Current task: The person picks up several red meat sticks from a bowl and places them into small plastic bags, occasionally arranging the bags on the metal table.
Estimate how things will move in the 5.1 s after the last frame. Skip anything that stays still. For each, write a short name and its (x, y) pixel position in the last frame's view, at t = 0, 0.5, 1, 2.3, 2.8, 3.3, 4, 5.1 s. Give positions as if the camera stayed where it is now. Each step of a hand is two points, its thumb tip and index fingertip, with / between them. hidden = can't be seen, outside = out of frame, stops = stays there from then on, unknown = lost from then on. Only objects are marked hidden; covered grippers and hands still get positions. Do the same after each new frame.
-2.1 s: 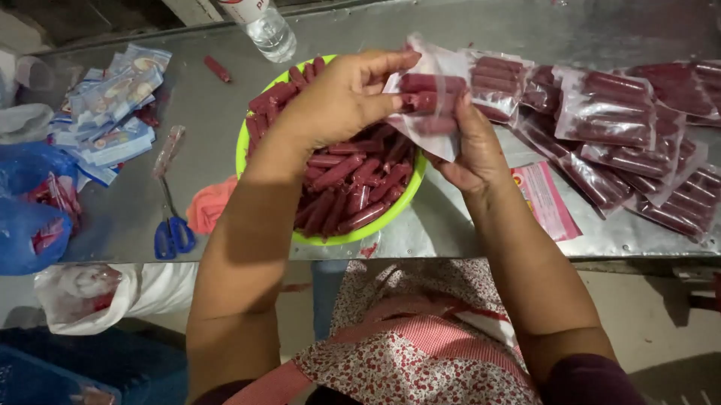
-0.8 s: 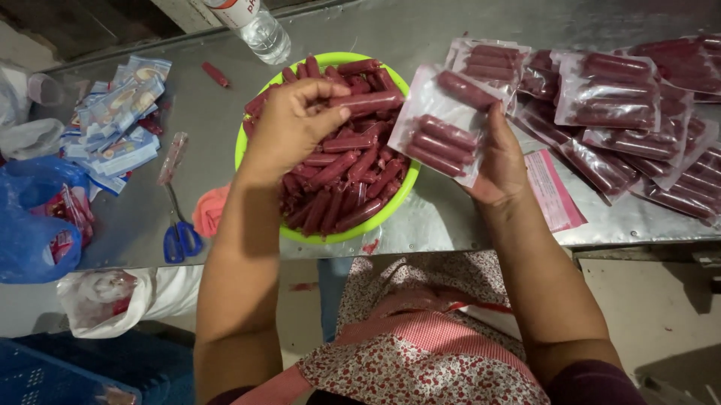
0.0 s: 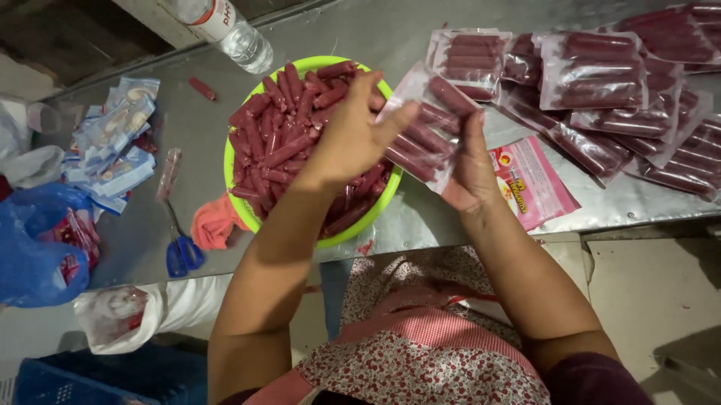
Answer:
clear plastic bag with pink print: (428, 126) (470, 73) (493, 67) (483, 71) stops
clear plastic bag with pink print: (527, 182) (527, 182) (509, 185) (471, 186) (448, 254) (425, 200) (454, 202) (473, 208)
left hand: (415, 104)/(382, 74) (470, 36)/(459, 51) (462, 36)/(452, 51) (448, 163)/(421, 113) (425, 250)/(416, 243) (351, 188)/(364, 180) (452, 210)/(438, 187) (320, 176)/(314, 167)
right hand: (477, 115)/(434, 89) (471, 181)/(463, 165) (501, 201)/(521, 177) (491, 160)/(480, 168) (458, 206)/(426, 240) (440, 195)/(443, 188) (458, 183)/(458, 196) (483, 182)/(480, 174)

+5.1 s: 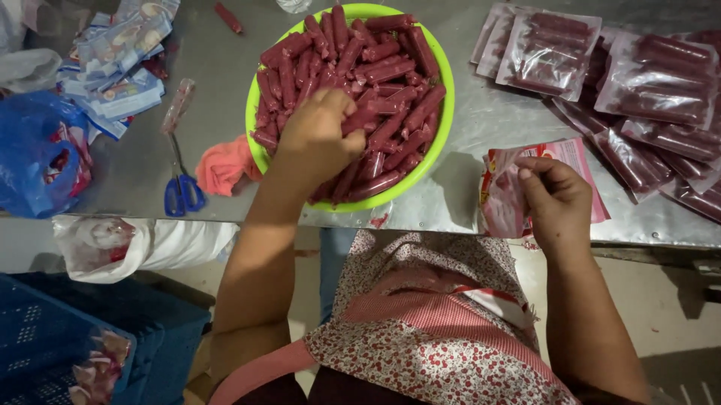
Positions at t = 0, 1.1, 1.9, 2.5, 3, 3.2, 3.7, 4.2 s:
clear plastic bag with pink print: (507, 197) (492, 205) (486, 204) (486, 106) (400, 70) (402, 77) (402, 78) (397, 72)
bunch of red meat sticks: hidden (321, 51) (344, 95) (329, 59) (349, 98) (354, 99) (358, 96) (351, 97)
left hand: (357, 133)/(352, 122) (334, 87)/(332, 32) (345, 139)/(367, 119) (349, 97)/(332, 31) (352, 89)/(378, 81) (350, 83)/(371, 74) (358, 93)/(374, 71) (363, 122)/(363, 61)
right hand: (522, 172)/(521, 163) (504, 180)/(503, 171) (496, 181)/(495, 171) (503, 77)/(502, 62) (389, 50)/(373, 37) (390, 43)/(379, 37) (388, 41)/(370, 32) (381, 41)/(371, 31)

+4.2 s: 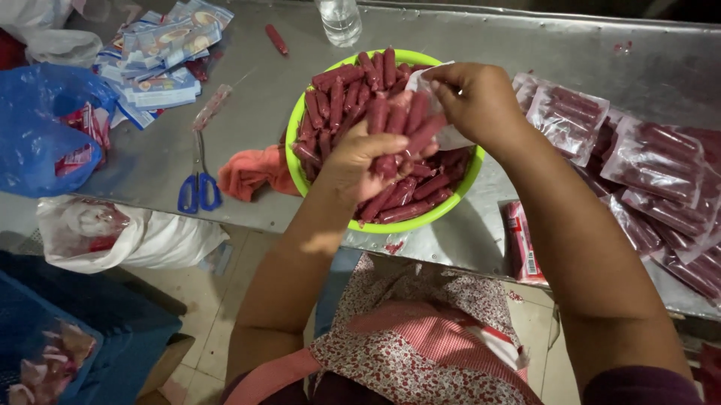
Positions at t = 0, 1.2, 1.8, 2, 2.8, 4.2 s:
clear plastic bag with pink print: (439, 113) (437, 111) (441, 114) (438, 113) (450, 121) (491, 183)
bunch of red meat sticks: (401, 126) (391, 79) (401, 112) (404, 106) (433, 114) (491, 185)
left hand: (412, 149)/(413, 98) (421, 102)/(401, 67) (405, 144)/(418, 100) (416, 133)/(421, 99) (429, 120)/(430, 95) (494, 155)/(513, 139)
right hand: (431, 85)/(423, 75) (439, 66)/(426, 66) (429, 69)/(419, 75) (429, 73)/(419, 79) (446, 73)/(439, 75) (492, 179)/(481, 159)

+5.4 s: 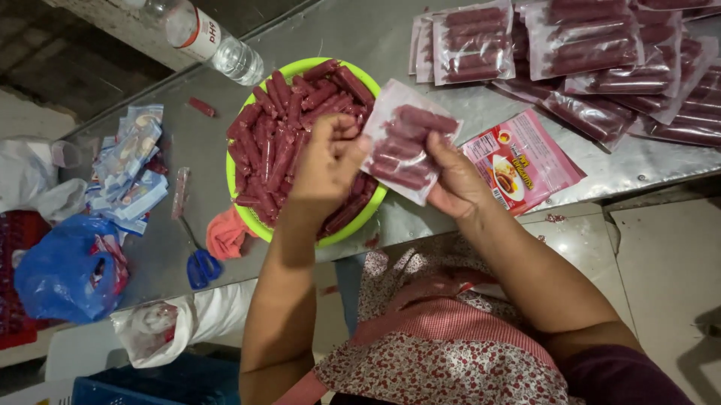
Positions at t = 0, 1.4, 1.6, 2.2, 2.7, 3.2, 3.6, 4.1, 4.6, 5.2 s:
clear plastic bag with pink print: (410, 141) (476, 83) (476, 32) (478, 33) (482, 41) stops
clear plastic bag with pink print: (519, 163) (519, 163) (519, 163) (519, 163) (518, 161) (519, 162) (517, 147) (452, 167) (451, 204) (455, 193)
bunch of red meat sticks: (408, 149) (479, 80) (480, 31) (485, 33) (488, 39) stops
left hand: (367, 140)/(351, 121) (454, 39)/(456, 47) (456, 7)/(461, 12) (451, 47)/(424, 22) (476, 137)/(474, 118) (459, 181)/(463, 169) (463, 197)/(469, 182) (450, 182)/(446, 165) (436, 189)/(441, 187) (471, 208)/(457, 191)
right hand: (430, 133)/(406, 122) (508, 145)/(491, 134) (527, 158)/(528, 146) (525, 173)/(565, 138) (545, 166)/(561, 155) (562, 152)/(565, 142) (573, 130)/(570, 119) (517, 158)/(535, 122) (489, 199)/(487, 192) (482, 188)/(491, 195)

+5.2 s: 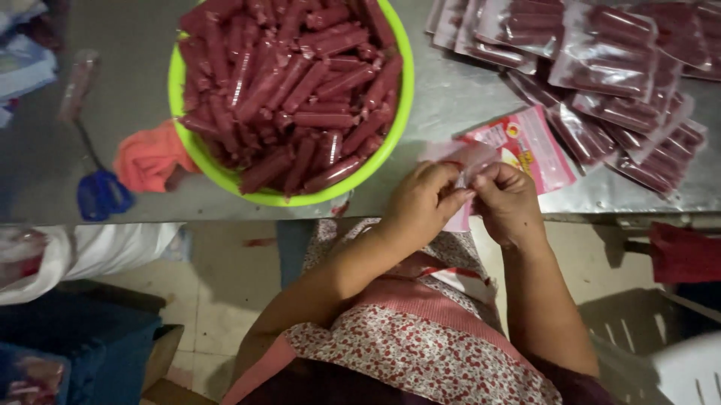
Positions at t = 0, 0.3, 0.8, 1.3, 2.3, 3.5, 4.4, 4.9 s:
clear plastic bag with pink print: (464, 178) (467, 184) (503, 196) (492, 202) (455, 211) (233, 89) (255, 58) (198, 43)
bunch of red meat sticks: hidden hidden hidden hidden hidden (283, 101) (293, 78) (282, 88)
left hand: (467, 196)/(458, 176) (448, 185)/(447, 177) (265, 111)/(251, 71) (313, 105)/(282, 40) (298, 93)/(295, 48) (270, 72)/(295, 47) (321, 63)/(316, 44) (303, 67)/(295, 63)
right hand: (474, 178)/(480, 187) (499, 156)/(508, 148) (485, 161)/(489, 150) (475, 163)/(479, 154) (471, 168)/(471, 160) (306, 34)/(298, 35) outside/(293, 2) (288, 24)/(282, 32)

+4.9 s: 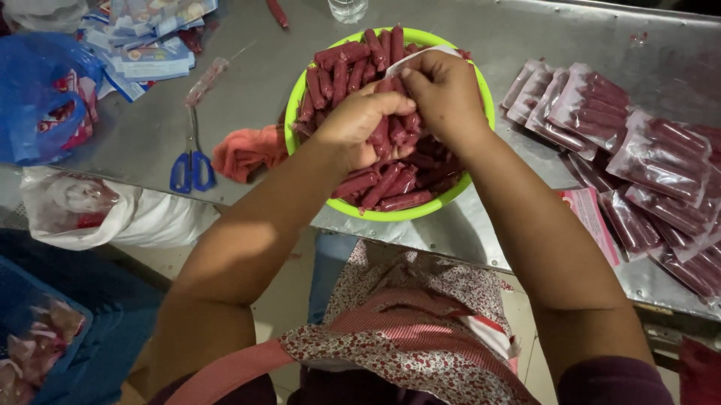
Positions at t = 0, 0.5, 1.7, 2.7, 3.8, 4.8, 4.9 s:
clear plastic bag with pink print: (419, 73) (423, 125) (433, 108) (430, 111) (421, 116) (456, 120) (472, 124)
bunch of red meat sticks: (392, 118) (385, 133) (404, 108) (421, 101) (422, 119) (452, 130) (467, 130)
left hand: (414, 107)/(408, 102) (404, 132)/(402, 115) (411, 136)/(425, 68) (416, 96)/(422, 98) (383, 111)/(401, 68) (461, 91)/(451, 91) (469, 88)/(464, 99)
right hand: (409, 74)/(402, 78) (404, 90)/(396, 85) (436, 65)/(431, 64) (433, 62)/(429, 73) (446, 115)/(436, 94) (485, 118)/(456, 95) (516, 129)/(469, 94)

